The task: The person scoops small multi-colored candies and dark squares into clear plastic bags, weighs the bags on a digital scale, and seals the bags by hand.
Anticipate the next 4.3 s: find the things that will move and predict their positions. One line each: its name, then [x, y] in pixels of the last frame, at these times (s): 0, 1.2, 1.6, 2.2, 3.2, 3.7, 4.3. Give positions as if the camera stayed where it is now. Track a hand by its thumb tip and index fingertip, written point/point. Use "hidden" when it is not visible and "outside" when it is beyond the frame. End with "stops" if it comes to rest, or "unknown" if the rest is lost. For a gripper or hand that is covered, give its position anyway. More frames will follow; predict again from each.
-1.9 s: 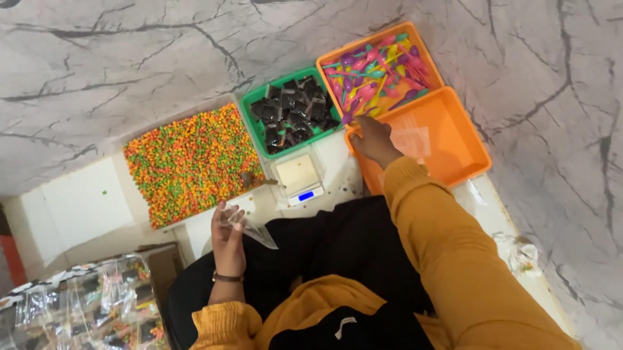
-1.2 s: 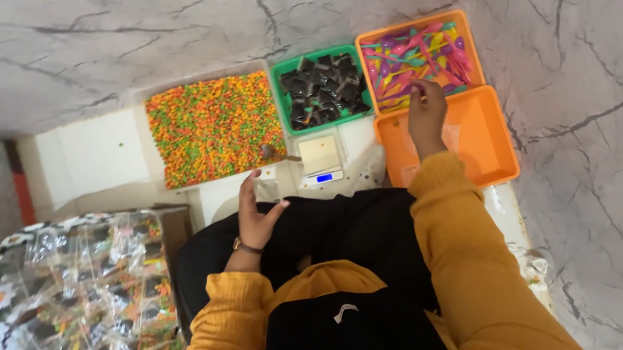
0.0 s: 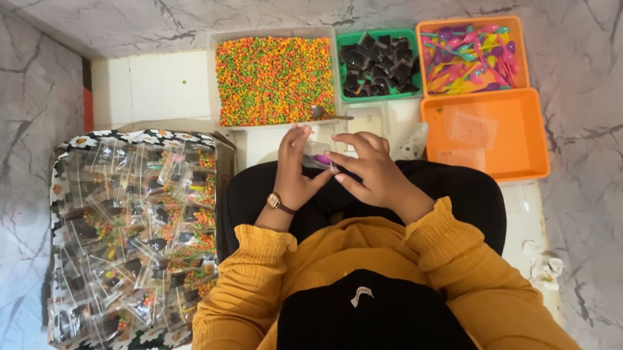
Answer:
clear plastic zip bag: [319, 157] [290, 109] [289, 112] [291, 105] [280, 91] [285, 95] [296, 100]
small purple plastic spoon: [322, 159] [291, 113] [288, 115] [289, 108] [285, 90] [286, 95] [294, 106]
metal spoon: [329, 115] [329, 63] [323, 106] [336, 81] [333, 97] [331, 108] [315, 87]
left hand: [337, 168]/[311, 127] [307, 122]/[280, 88] [303, 122]/[278, 92] [305, 117]/[284, 86] [296, 96]/[265, 69] [302, 102]/[272, 73] [309, 110]/[285, 79]
right hand: [336, 176]/[323, 156] [345, 80]/[342, 71] [338, 106]/[333, 104] [367, 80]/[359, 78] [350, 102]/[345, 99] [353, 110]/[346, 108] [340, 91]/[333, 87]

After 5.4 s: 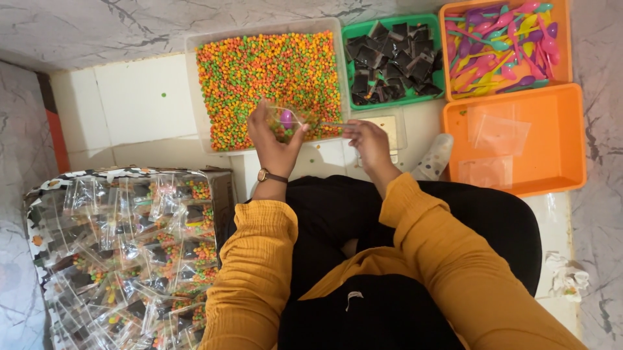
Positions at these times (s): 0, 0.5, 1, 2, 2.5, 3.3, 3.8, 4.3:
clear plastic zip bag: [284, 122] [298, 124] [286, 121] [315, 131] [291, 122] [296, 125] [298, 124] [303, 126]
small purple plastic spoon: [286, 120] [296, 127] [304, 127] [320, 129] [295, 127] [300, 127] [295, 128] [300, 130]
metal spoon: [333, 125] [330, 112] [337, 104] [334, 121] [333, 129] [338, 115] [344, 121] [343, 109]
left hand: [306, 126]/[262, 98] [316, 132]/[280, 100] [305, 123]/[270, 98] [323, 139]/[313, 112] [315, 133]/[287, 99] [316, 134]/[282, 99] [315, 131]/[286, 100] [319, 135]/[294, 104]
right hand: [357, 127]/[349, 122] [365, 112]/[356, 107] [366, 114]/[360, 106] [329, 124]/[328, 123] [345, 141]/[355, 126] [359, 120]/[353, 115] [377, 117]/[370, 117] [381, 104]/[373, 103]

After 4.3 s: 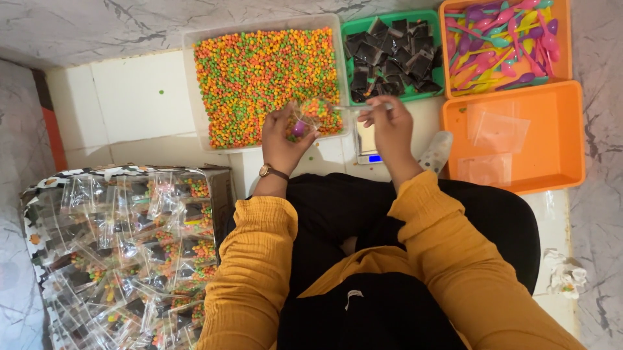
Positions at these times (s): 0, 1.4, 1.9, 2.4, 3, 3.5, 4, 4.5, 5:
clear plastic zip bag: [301, 124] [299, 123] [287, 126] [323, 148] [412, 125] [385, 129] [392, 130] stops
small purple plastic spoon: [298, 128] [299, 128] [292, 125] [354, 124] [428, 123] [402, 126] [407, 128] [407, 128] [407, 121]
metal spoon: [341, 108] [342, 107] [336, 121] [331, 122] [325, 122] stops
left hand: [317, 134]/[291, 103] [319, 134]/[289, 104] [309, 131]/[270, 102] [349, 171]/[318, 115] [282, 195]/[268, 145] [255, 186]/[277, 168] [264, 190]/[277, 167] [272, 189]/[279, 170] [279, 183]/[283, 167]
right hand: [378, 103]/[371, 102] [379, 109]/[371, 106] [360, 127]/[355, 121] [328, 145]/[326, 138] [434, 114]/[438, 105] [410, 117]/[416, 108] [518, 121]/[523, 114] [435, 121]/[435, 110] [416, 123]/[416, 120]

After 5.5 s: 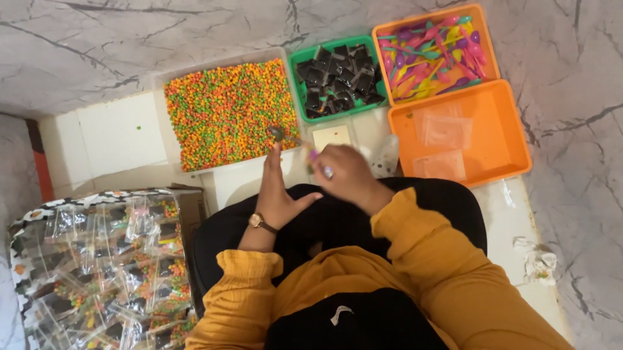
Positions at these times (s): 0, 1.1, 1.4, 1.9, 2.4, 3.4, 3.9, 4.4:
clear plastic zip bag: [308, 151] [290, 155] [290, 159] [294, 168] [309, 224] [320, 286] [345, 323] [345, 340]
small purple plastic spoon: [313, 156] [288, 156] [288, 159] [292, 170] [303, 222] [318, 289] hidden hidden
dark square packet: hidden hidden [345, 62] [334, 135] [318, 224] [320, 281] [346, 301] [345, 316]
left hand: [319, 195]/[275, 142] [308, 170]/[278, 139] [308, 170]/[277, 139] [310, 178]/[284, 145] [323, 226]/[301, 188] [336, 273]/[300, 243] [342, 303]/[333, 283] [345, 313]/[341, 301]
right hand: [314, 164]/[317, 166] [340, 62]/[341, 64] [344, 55]/[344, 53] [333, 128]/[327, 123] [322, 210]/[315, 209] [330, 298]/[326, 281] [359, 304]/[353, 279] [351, 307]/[350, 307]

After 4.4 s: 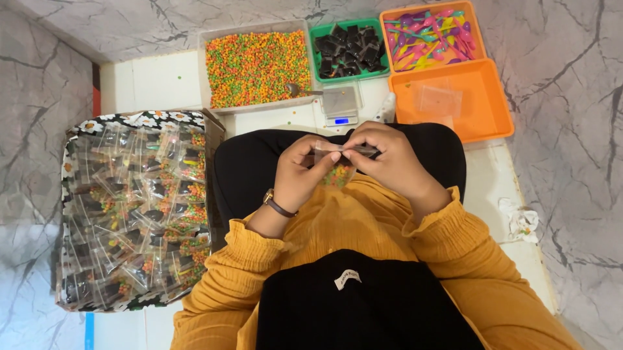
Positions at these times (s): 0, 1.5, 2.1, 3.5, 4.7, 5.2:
clear plastic zip bag: [338, 166] [344, 160] [357, 129] [142, 226] hidden hidden
dark square packet: [340, 157] [346, 151] [361, 117] [144, 230] hidden hidden
left hand: [340, 153]/[337, 147] [326, 144]/[327, 143] [363, 139]/[355, 117] [152, 237]/[135, 230] [216, 225]/[215, 216] [190, 152]/[189, 143]
right hand: [345, 152]/[344, 147] [366, 143]/[360, 134] [376, 110]/[375, 107] [415, 106]/[411, 102] unknown

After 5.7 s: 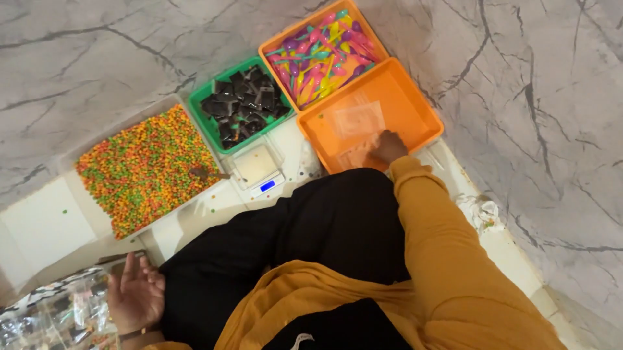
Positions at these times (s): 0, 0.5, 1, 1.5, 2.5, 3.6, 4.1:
clear plastic zip bag: [360, 157] [375, 127] [250, 277] outside outside [216, 213] [215, 198]
left hand: [114, 274]/[131, 254] [126, 270]/[137, 254] [270, 318]/[212, 243] outside/[261, 300] outside/[285, 292] [238, 222]/[206, 195] [234, 208]/[201, 187]
right hand: [370, 149]/[380, 141] [392, 136]/[390, 132] [277, 257]/[270, 237] outside/[240, 347] [261, 314]/[272, 320] [299, 140]/[295, 134] [307, 101]/[308, 93]

